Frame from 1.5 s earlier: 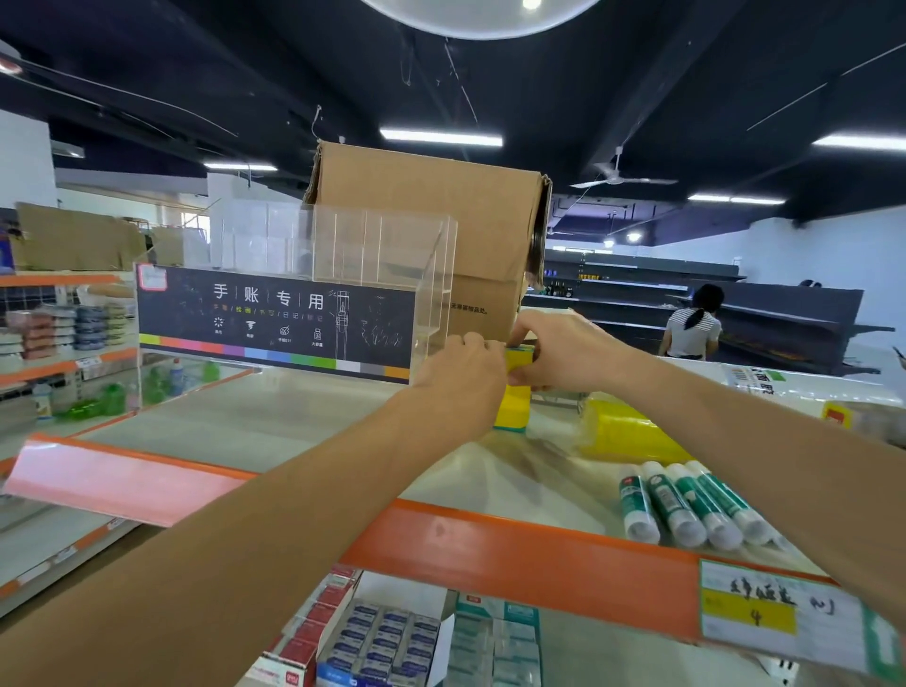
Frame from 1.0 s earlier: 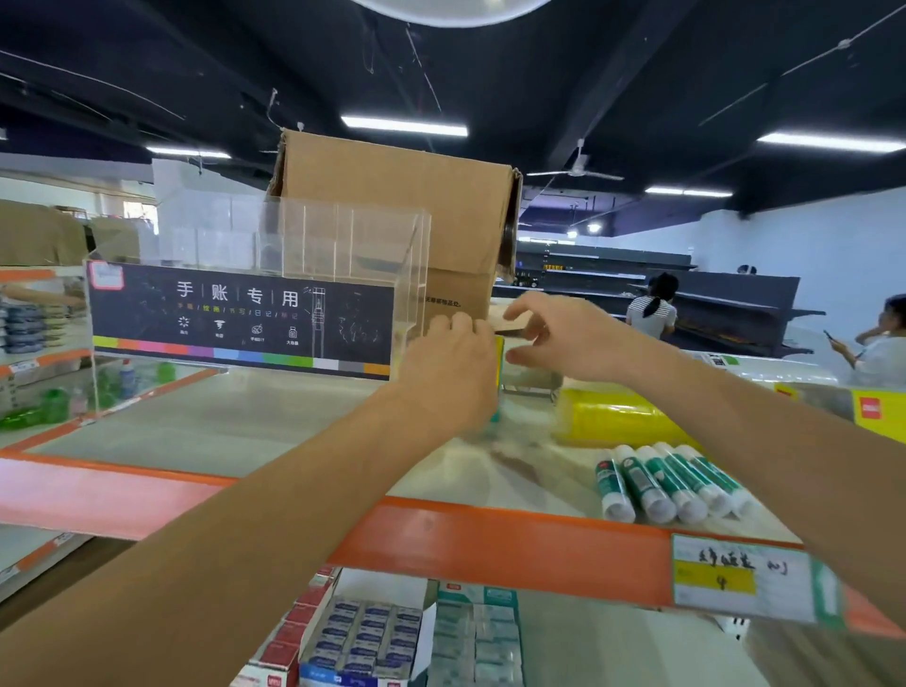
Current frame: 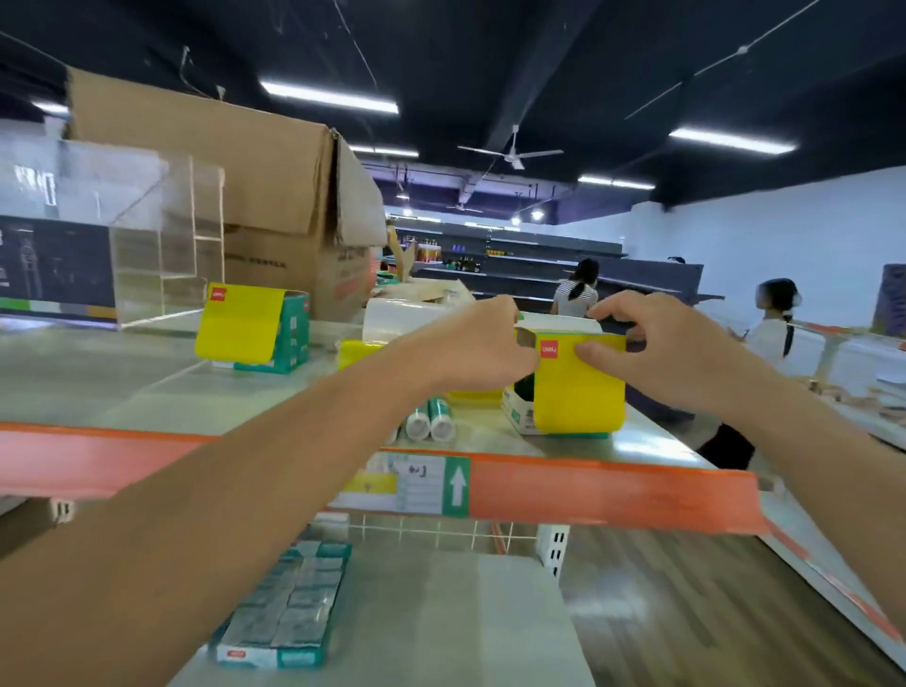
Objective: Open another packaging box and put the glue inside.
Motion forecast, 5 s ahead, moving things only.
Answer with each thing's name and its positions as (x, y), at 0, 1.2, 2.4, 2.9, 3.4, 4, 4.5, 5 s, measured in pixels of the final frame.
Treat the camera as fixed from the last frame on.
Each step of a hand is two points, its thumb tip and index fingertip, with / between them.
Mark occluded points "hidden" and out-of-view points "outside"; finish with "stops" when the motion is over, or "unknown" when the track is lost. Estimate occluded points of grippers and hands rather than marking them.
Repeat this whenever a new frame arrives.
yellow and green glue box: (566, 378) (193, 301) (32, 362) (159, 367) (166, 367) (148, 355) (119, 358) (120, 357)
green and white glue stick: (327, 419) (327, 419) (327, 419) (327, 419) (314, 423) (287, 290) (263, 336) (274, 349)
left hand: (543, 352)/(524, 328) (245, 271)/(267, 222) (204, 231)/(230, 252) (209, 204)/(224, 230) (209, 214)/(225, 232) (208, 199)/(224, 228) stops
right hand: (576, 344)/(581, 312) (269, 269)/(317, 245) (302, 217)/(310, 203) (303, 399)/(320, 391) (276, 404)/(347, 405) (264, 281)/(287, 241) (237, 346)/(251, 306) (259, 334)/(256, 316)

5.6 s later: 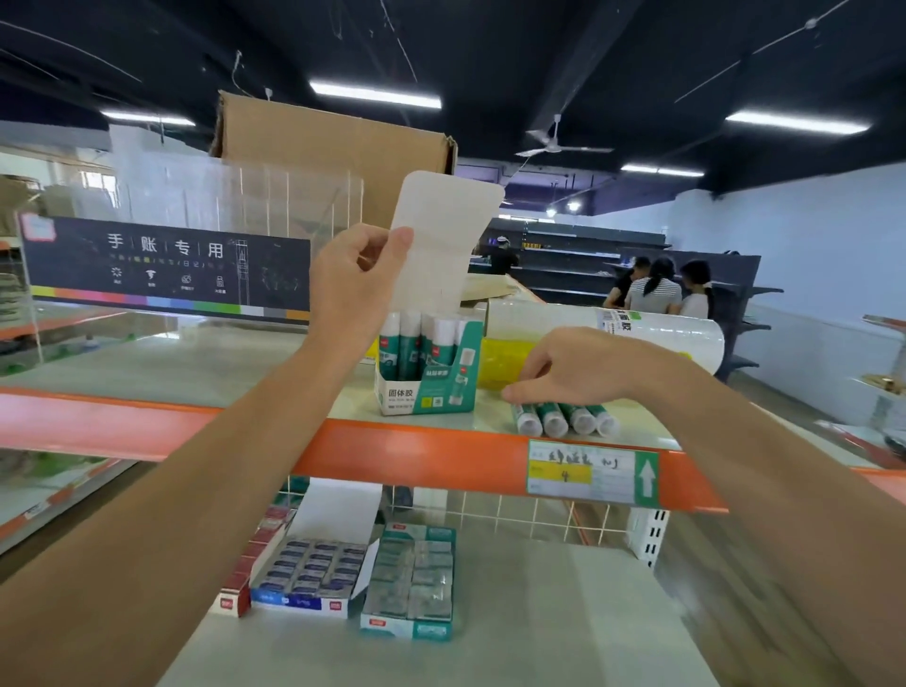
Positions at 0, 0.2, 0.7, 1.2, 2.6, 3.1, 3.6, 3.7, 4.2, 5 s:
green and white glue stick: (527, 419) (518, 417) (512, 358) (432, 299) (410, 346) hidden hidden hidden hidden hidden
green and white glue stick: (553, 419) (553, 419) (553, 419) (553, 419) (553, 419) (553, 419) (548, 416) (546, 417) (503, 324) (423, 340)
right hand: (494, 391)/(525, 400) (478, 389)/(527, 397) (485, 326)/(495, 318) (423, 273)/(435, 253) (439, 315)/(432, 300) (522, 381)/(536, 383) (500, 389)/(516, 387) (501, 392)/(514, 390) (487, 277)/(488, 288) (421, 327)/(426, 309)

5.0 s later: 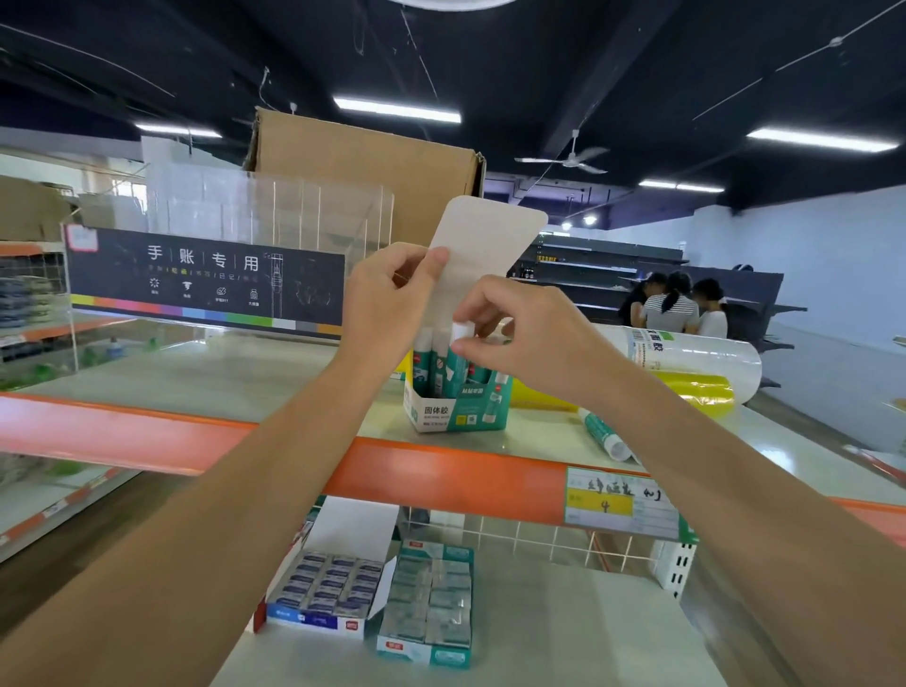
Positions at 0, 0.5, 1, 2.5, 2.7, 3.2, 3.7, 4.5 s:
green and white glue stick: (457, 358) (443, 371) (452, 366) hidden hidden hidden hidden hidden
green and white glue stick: (604, 435) (604, 435) (604, 435) (520, 355) (462, 340) (422, 357) (421, 368) (427, 363)
right hand: (456, 346)/(461, 327) (448, 356)/(462, 346) (505, 330)/(492, 326) (506, 300)/(506, 315) (474, 296)/(473, 295) (416, 329)/(432, 320) (417, 338)/(438, 335) (500, 336)/(498, 339)

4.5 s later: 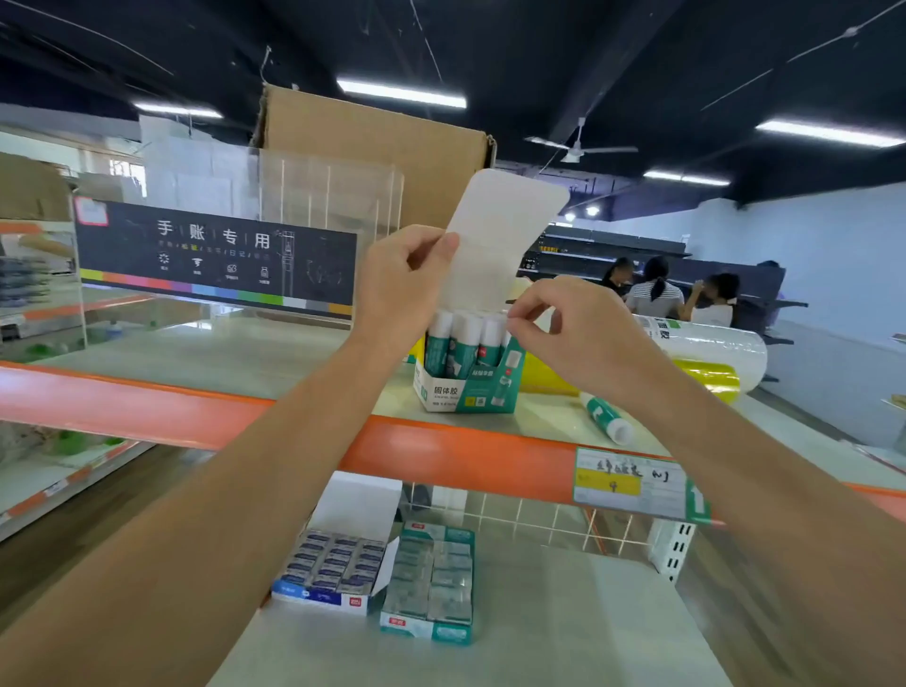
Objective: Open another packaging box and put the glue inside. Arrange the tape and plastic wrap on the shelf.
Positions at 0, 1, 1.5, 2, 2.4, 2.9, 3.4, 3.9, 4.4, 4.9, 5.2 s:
yellow and green glue box: (469, 370) (472, 368) (474, 374) (472, 376) (474, 366) (474, 364) (481, 365) (453, 360) (443, 350) (449, 349) (453, 350)
green and white glue stick: (606, 418) (559, 359) (456, 320) (444, 352) (449, 347) hidden hidden hidden hidden hidden hidden
left hand: (449, 232)/(460, 237) (455, 236)/(466, 240) (451, 234)/(465, 238) (450, 235)/(461, 239) (455, 237)/(465, 241) (441, 269)/(480, 265) (479, 366)/(476, 315) (403, 375)/(426, 336) (409, 345)/(425, 302) (405, 330)/(429, 286) (410, 318)/(427, 279)
right hand: (511, 319)/(509, 322) (536, 335)/(529, 317) (453, 298)/(471, 270) (441, 349)/(455, 325) (529, 285)/(505, 288) (570, 252)/(547, 255) (504, 349)/(505, 294) (453, 367)/(468, 312) (426, 353)/(447, 304) (433, 357)/(433, 299) (431, 356)/(431, 293)

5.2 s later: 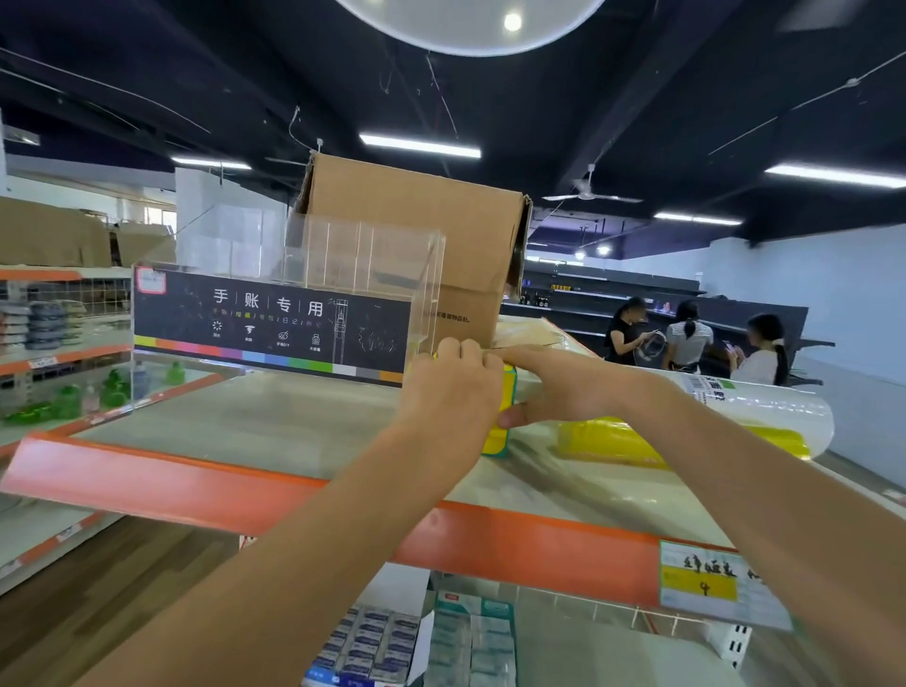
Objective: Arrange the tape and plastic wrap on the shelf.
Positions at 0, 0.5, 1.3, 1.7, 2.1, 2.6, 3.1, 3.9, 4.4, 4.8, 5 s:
yellow and green glue box: (495, 411) (449, 391) stops
yellow tape roll stack: (612, 441) (612, 441) (640, 445) (635, 452) (639, 440) (616, 413) (604, 409) (585, 408) (556, 393) stops
yellow tape roll stack: (764, 445) (764, 445) (737, 454) (748, 462) (754, 462) (725, 452) stops
white plastic wrap roll: (704, 404) (704, 404) (704, 404) (704, 404) (704, 404) (704, 404) (704, 404) (705, 401) (722, 407) (731, 406) (739, 408)
left hand: (462, 384)/(477, 343) (501, 406)/(512, 357) (622, 458)/(614, 406) (649, 482)/(622, 429) (657, 459)/(636, 406) (640, 404)/(601, 322) (618, 413)/(597, 339) (595, 407)/(579, 323) (565, 381)/(567, 313) (572, 387)/(559, 324) (576, 388)/(564, 324)
right hand: (483, 424)/(475, 353) (524, 402)/(509, 346) (711, 479)/(685, 414) (713, 483)/(682, 422) (690, 458)/(659, 404) (604, 363)/(594, 346) (647, 359)/(637, 351) (604, 414)/(587, 355) (616, 415)/(593, 357) (615, 411)/(596, 351) (618, 406)/(601, 350)

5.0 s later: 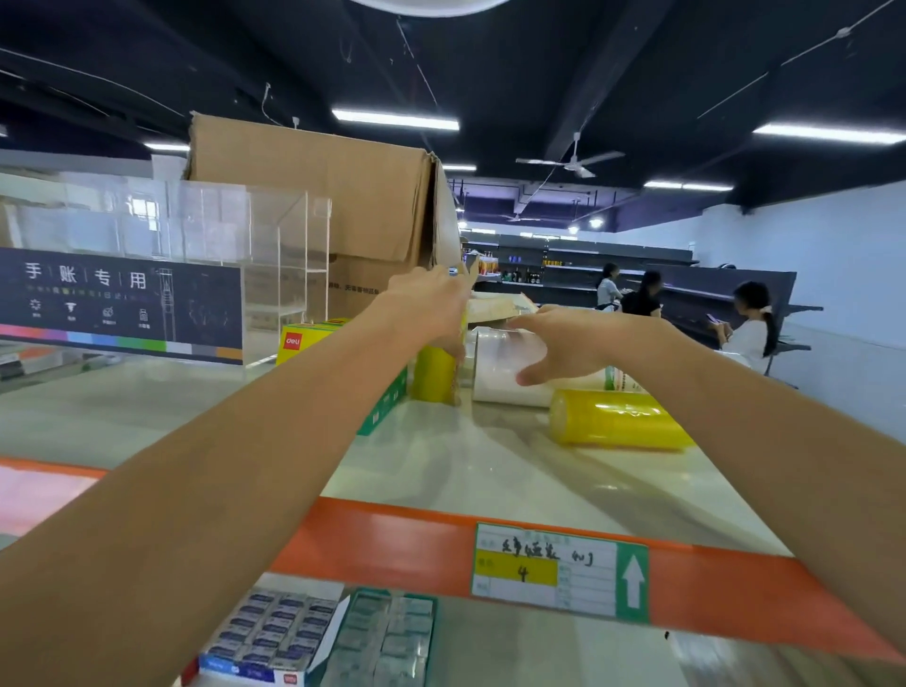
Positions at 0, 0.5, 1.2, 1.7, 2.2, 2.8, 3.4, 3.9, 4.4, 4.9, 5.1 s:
yellow and green glue box: (319, 354) (319, 354) (335, 388) (355, 379) (336, 358) stops
yellow tape roll stack: (436, 364) (410, 348) stops
yellow tape roll stack: (621, 421) (626, 422) (538, 416) (523, 413) (464, 408) (431, 359) (417, 352) (420, 353) (437, 324) stops
white plastic wrap roll: (606, 373) (581, 384) (581, 384) (581, 384) (581, 384) (581, 384) (581, 384) (581, 384) (581, 384) (630, 371) (626, 379)
left hand: (468, 359)/(461, 291) (469, 312)/(466, 279) (321, 408)/(362, 330) (330, 383)/(366, 329) (378, 369)/(395, 323) (420, 394)/(402, 373) (420, 379)/(418, 350) (418, 377)/(418, 352) (484, 360)/(479, 345) (543, 358)/(542, 335) (570, 400)/(546, 334)
right hand: (515, 377)/(507, 318) (555, 434)/(538, 388) (457, 417)/(454, 376) (461, 418)/(461, 376) (434, 426)/(433, 369) (434, 338)/(445, 286) (411, 336)/(422, 297) (412, 330)/(425, 299) (506, 343)/(516, 313) (592, 413)/(563, 331) (603, 413)/(569, 327)

